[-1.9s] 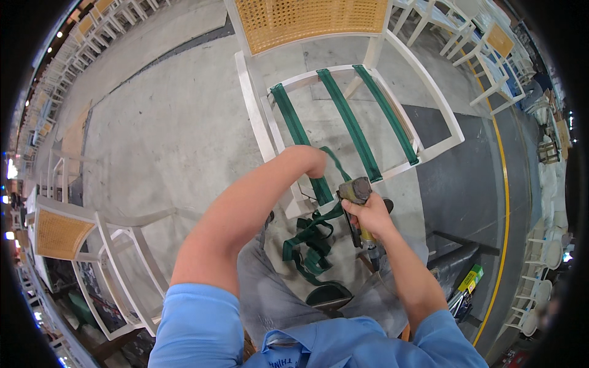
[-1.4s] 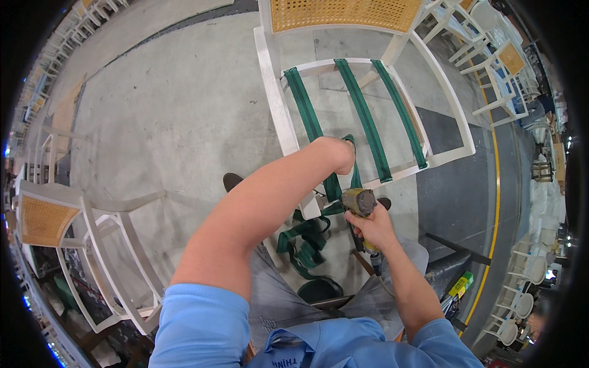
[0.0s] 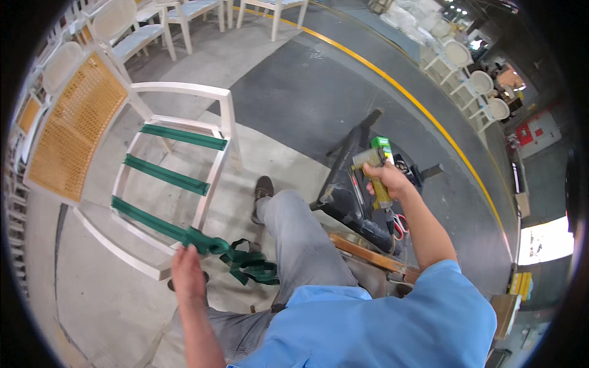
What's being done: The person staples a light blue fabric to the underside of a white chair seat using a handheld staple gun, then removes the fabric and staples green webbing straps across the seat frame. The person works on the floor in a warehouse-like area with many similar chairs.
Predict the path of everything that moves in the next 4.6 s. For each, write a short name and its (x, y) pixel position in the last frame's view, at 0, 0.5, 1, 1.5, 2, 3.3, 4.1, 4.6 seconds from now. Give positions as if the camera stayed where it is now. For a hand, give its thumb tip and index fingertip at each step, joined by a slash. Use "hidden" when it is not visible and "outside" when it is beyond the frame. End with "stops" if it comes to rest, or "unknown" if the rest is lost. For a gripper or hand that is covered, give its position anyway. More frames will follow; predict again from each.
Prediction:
yellow pneumatic staple gun: (373, 177) (358, 194) stops
red and white scissors: (400, 225) (400, 225) (400, 231) (322, 261) (192, 263) (348, 204) hidden hidden
long green webbing strap: (237, 259) (229, 272) (231, 277) (233, 276) (217, 280) (223, 292) (227, 300) (226, 297)
white armchair frame with cane back: (143, 166) (143, 166) (143, 166) (143, 166) (143, 166) (143, 166) (143, 166) (147, 194)
left hand: (191, 245)/(190, 239) (166, 252)/(160, 256) (170, 279)/(170, 277) (211, 276)/(204, 277) (187, 289)/(192, 281) (178, 338)/(174, 336) (182, 329)/(180, 326) (200, 316)/(204, 317)
right hand: (362, 163)/(363, 166) (382, 195)/(385, 194) (399, 232)/(401, 213) (339, 211)/(338, 189) (229, 246)/(215, 234) (331, 194)/(342, 175) (323, 172)/(321, 157) (240, 133)/(242, 117)

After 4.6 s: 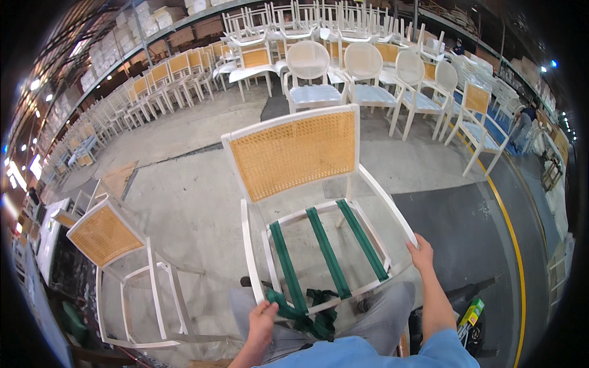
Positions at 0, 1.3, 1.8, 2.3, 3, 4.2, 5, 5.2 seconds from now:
yellow pneumatic staple gun: (438, 325) (438, 325) (438, 325) (438, 325) (438, 325) (438, 325) (445, 287) (393, 246)
long green webbing strap: (306, 314) (327, 284) (321, 291) (316, 278) (314, 259) (316, 283) (318, 281) (322, 279)
left hand: (276, 305)/(277, 308) (329, 275)/(331, 272) (313, 269)/(315, 272) (317, 261)/(313, 258) (294, 234)/(286, 226) (299, 239)/(292, 223) (298, 235)/(291, 219) (301, 231)/(294, 217)
right hand: (407, 241)/(415, 233) (342, 274)/(336, 268) (327, 272)/(327, 265) (325, 260)/(323, 255) (298, 217)/(298, 218) (459, 323)/(463, 324) (439, 289)/(445, 285) (393, 246)/(396, 246)

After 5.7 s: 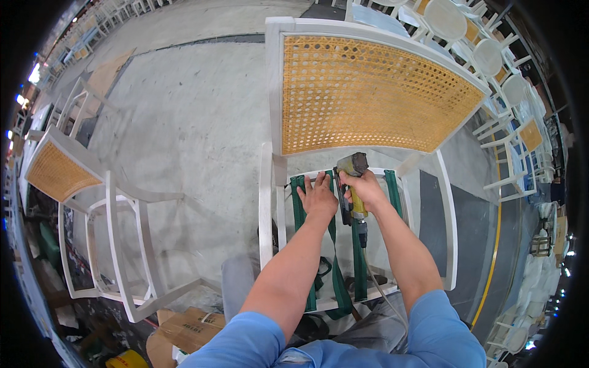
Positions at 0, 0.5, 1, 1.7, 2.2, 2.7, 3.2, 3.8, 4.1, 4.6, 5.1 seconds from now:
yellow pneumatic staple gun: (353, 187) (347, 187) (343, 189) (338, 189) (346, 190) (447, 296) (420, 354) (413, 354) stops
long green webbing strap: (336, 269) (336, 268) (336, 268) (338, 271) (338, 272) (333, 254) (318, 259) (321, 256) (318, 252) (320, 254) (313, 250)
left hand: (328, 194)/(327, 174) (334, 195)/(326, 175) (323, 194)/(318, 195) (322, 195)/(321, 195) (323, 197)/(320, 196) (330, 212)/(336, 215) (323, 283)/(329, 287) (326, 280)/(332, 284) (323, 272)/(328, 275) (329, 294)/(328, 295) (323, 289)/(319, 289)
right hand: (338, 173)/(341, 177) (332, 176)/(337, 178) (328, 177)/(332, 180) (324, 179)/(328, 184) (332, 178)/(335, 182) (451, 283)/(448, 279) (430, 344)/(423, 343) (427, 345)/(429, 345) (429, 331)/(434, 324) (318, 286)/(318, 288) (310, 281)/(314, 273)

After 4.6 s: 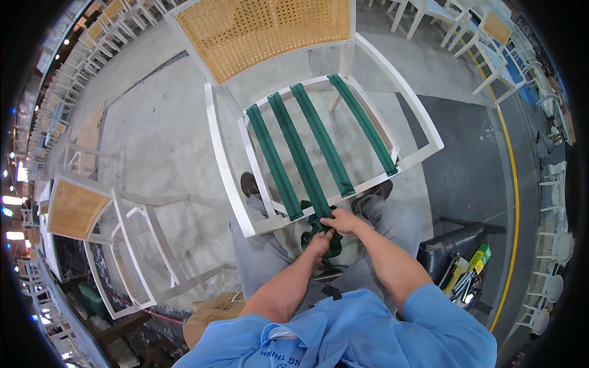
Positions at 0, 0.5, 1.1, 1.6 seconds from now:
long green webbing strap: (311, 189) (307, 191) (307, 178) (298, 176)
left hand: (335, 226)/(337, 230) (329, 224)/(327, 227) (324, 215)/(320, 185) (318, 212)/(314, 183)
right hand: (319, 220)/(322, 224) (315, 222)/(318, 215) (319, 220)/(321, 212) (324, 201)/(302, 206)

